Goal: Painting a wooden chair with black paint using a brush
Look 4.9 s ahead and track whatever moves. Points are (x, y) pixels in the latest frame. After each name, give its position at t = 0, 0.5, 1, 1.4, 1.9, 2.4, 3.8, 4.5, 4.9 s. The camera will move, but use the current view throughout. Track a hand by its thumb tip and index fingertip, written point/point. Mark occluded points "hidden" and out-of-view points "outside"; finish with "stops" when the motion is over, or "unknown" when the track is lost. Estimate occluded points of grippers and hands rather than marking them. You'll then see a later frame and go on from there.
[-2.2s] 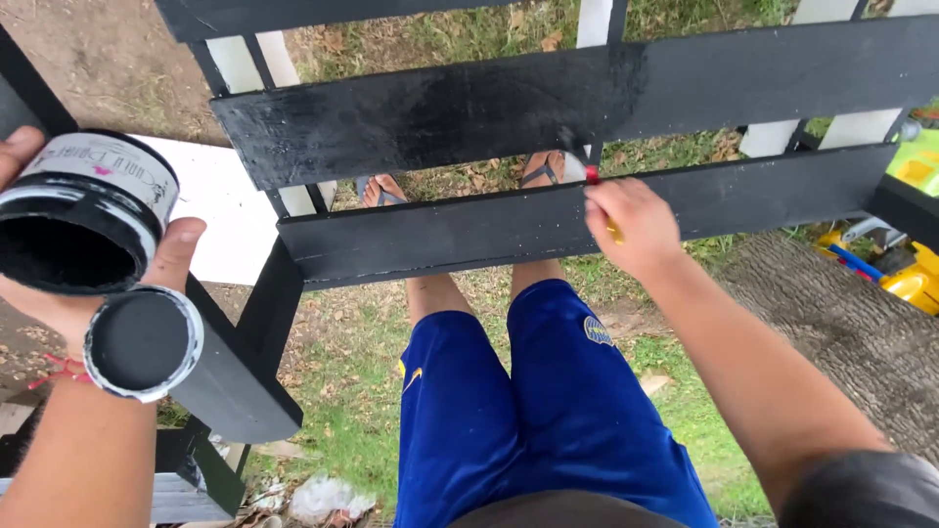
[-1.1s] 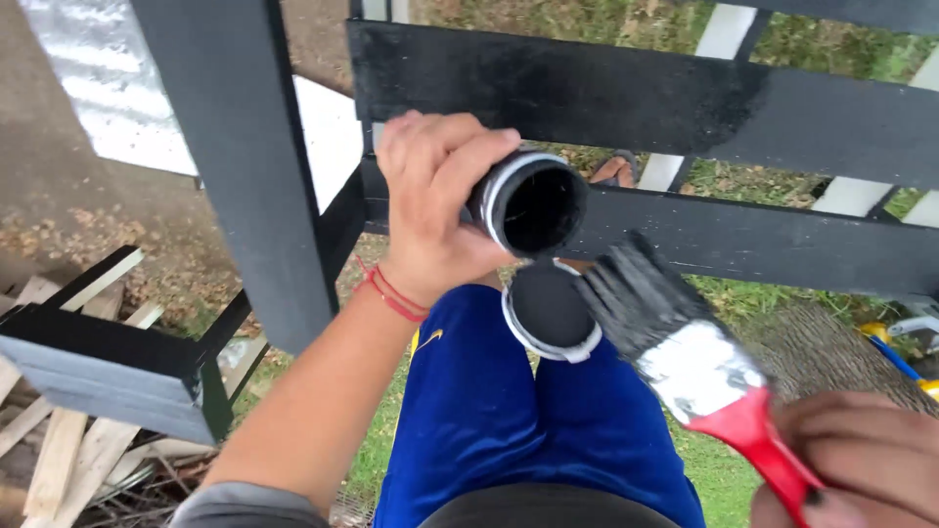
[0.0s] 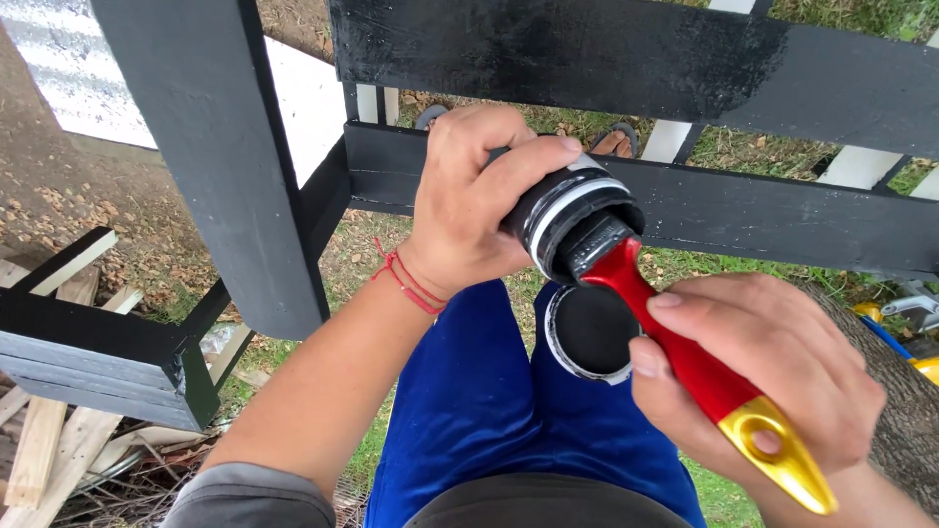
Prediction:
black paint jar with hinged lid: (569, 213) (597, 192) (620, 159) (574, 170) (310, 102) (324, 63) (356, 66) stops
paintbrush with red and yellow handle: (660, 315) (793, 249) (921, 192) (818, 136) (786, 162) (774, 142) (651, 159) (539, 148) (824, 158)
left hand: (576, 190)/(570, 145) (607, 179)/(589, 121) (641, 172)/(617, 92) (597, 182)/(583, 117) (369, 155)/(332, 53) (377, 134)/outside (416, 135)/outside (413, 143)/outside (410, 146)/outside
right hand: (631, 340)/(660, 308) outside/(894, 254) outside (835, 160)/(849, 141) (807, 169)/(797, 160) (775, 156)/(765, 145) (657, 191)/(653, 174) (544, 179)/(536, 163) (808, 183)/(800, 170)

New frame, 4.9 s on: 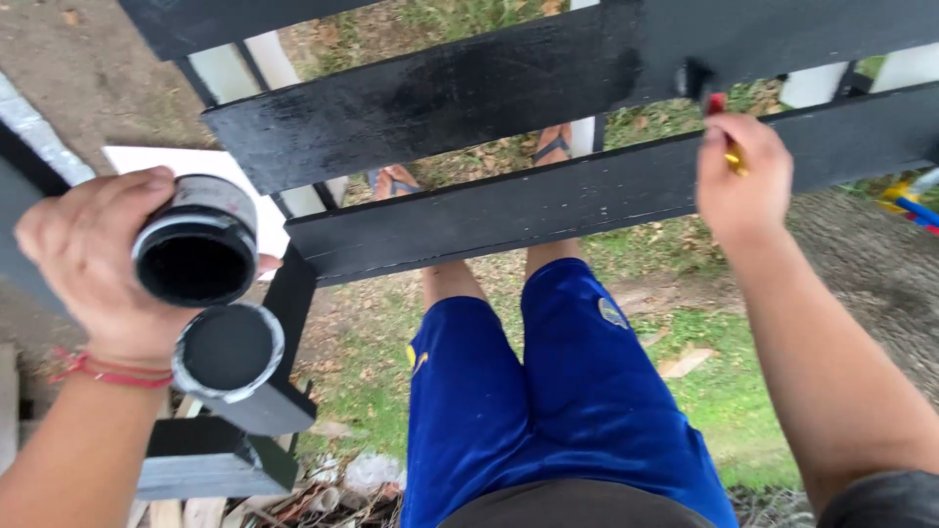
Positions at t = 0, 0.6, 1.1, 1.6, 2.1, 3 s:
paintbrush with red and yellow handle: (714, 110) (634, 154) (665, 174) (677, 75) (617, 135) (621, 125)
left hand: (278, 275)/(159, 188) (261, 270)/(158, 181) (265, 270)/(170, 178) (260, 268)/(170, 182) (262, 271)/(170, 182) (273, 266)/(166, 179)
right hand: (707, 139)/(697, 128) (646, 173)/(634, 164) (667, 196)/(661, 185) (692, 63)/(680, 58) (638, 131)/(624, 130) (639, 121)/(631, 121)

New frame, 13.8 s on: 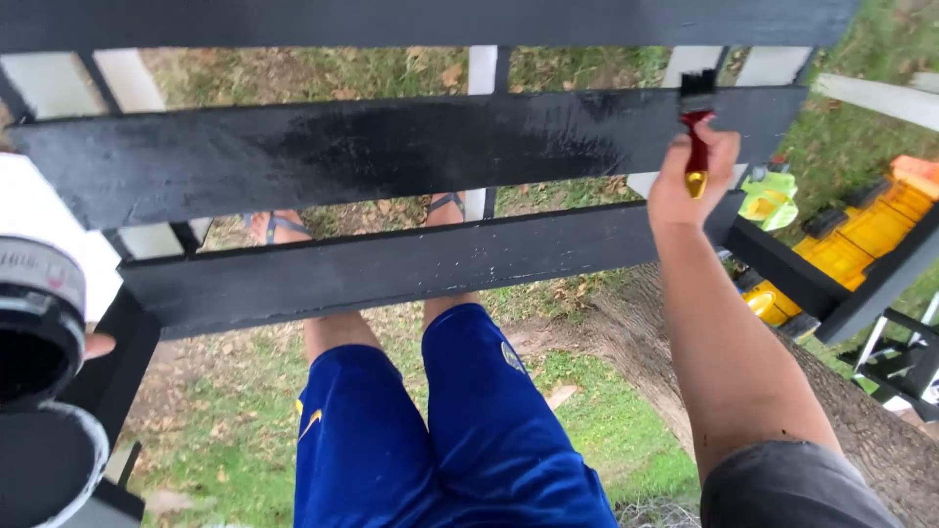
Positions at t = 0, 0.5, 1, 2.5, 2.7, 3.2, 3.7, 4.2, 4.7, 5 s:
paintbrush with red and yellow handle: (697, 132) (681, 156) (635, 208) hidden hidden outside hidden hidden hidden hidden
right hand: (687, 141)/(696, 137) (681, 168)/(684, 162) (644, 214)/(647, 215) unknown

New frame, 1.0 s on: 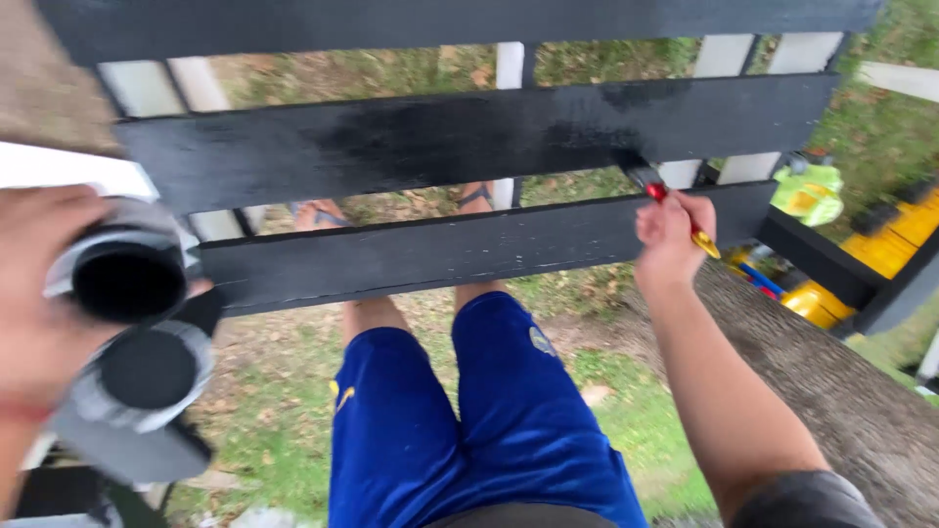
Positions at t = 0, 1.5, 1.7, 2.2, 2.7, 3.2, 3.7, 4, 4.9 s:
black paint jar with hinged lid: (126, 264) hidden hidden hidden hidden hidden hidden hidden outside
paintbrush with red and yellow handle: (660, 195) hidden hidden outside hidden hidden hidden hidden (849, 403)

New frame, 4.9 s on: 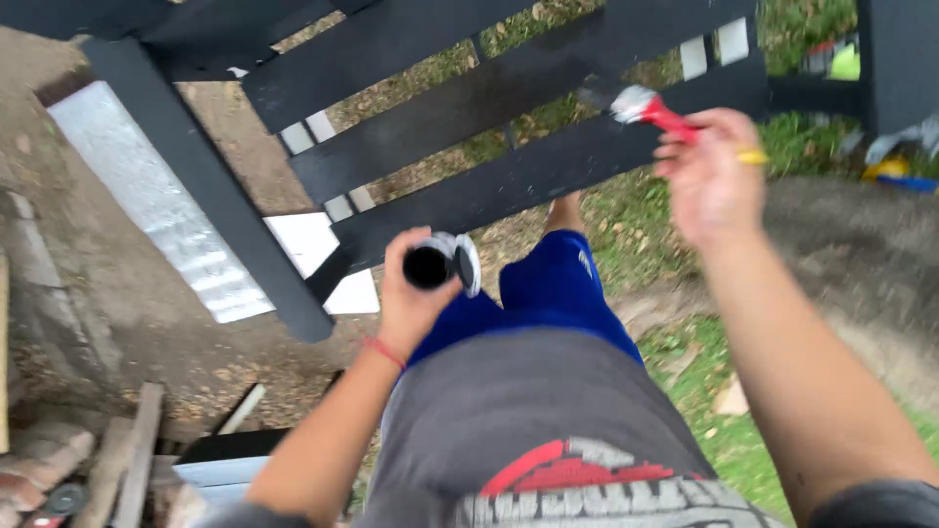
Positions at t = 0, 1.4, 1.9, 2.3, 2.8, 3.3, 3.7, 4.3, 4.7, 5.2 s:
black paint jar with hinged lid: (430, 263) (504, 261) (503, 262) (503, 264) (504, 265) (503, 263) (508, 264) stops
paintbrush with red and yellow handle: (663, 117) (526, 83) (522, 94) (587, 72) (487, 99) (584, 53) (580, 47) (579, 60) (533, 99) (569, 83)
left hand: (455, 276)/(426, 238) (528, 270)/(502, 244) (528, 272)/(500, 246) (527, 274)/(501, 248) (526, 275)/(499, 248) (527, 271)/(499, 246) (529, 271)/(504, 248) stops
right hand: (700, 133)/(697, 119) (539, 93)/(535, 82) (530, 109)/(531, 97) (594, 82)/(587, 75) (495, 111)/(487, 104) (591, 73)/(582, 57) (589, 60)/(580, 52) (591, 75)/(579, 66) (541, 109)/(529, 108) (579, 88)/(570, 91)

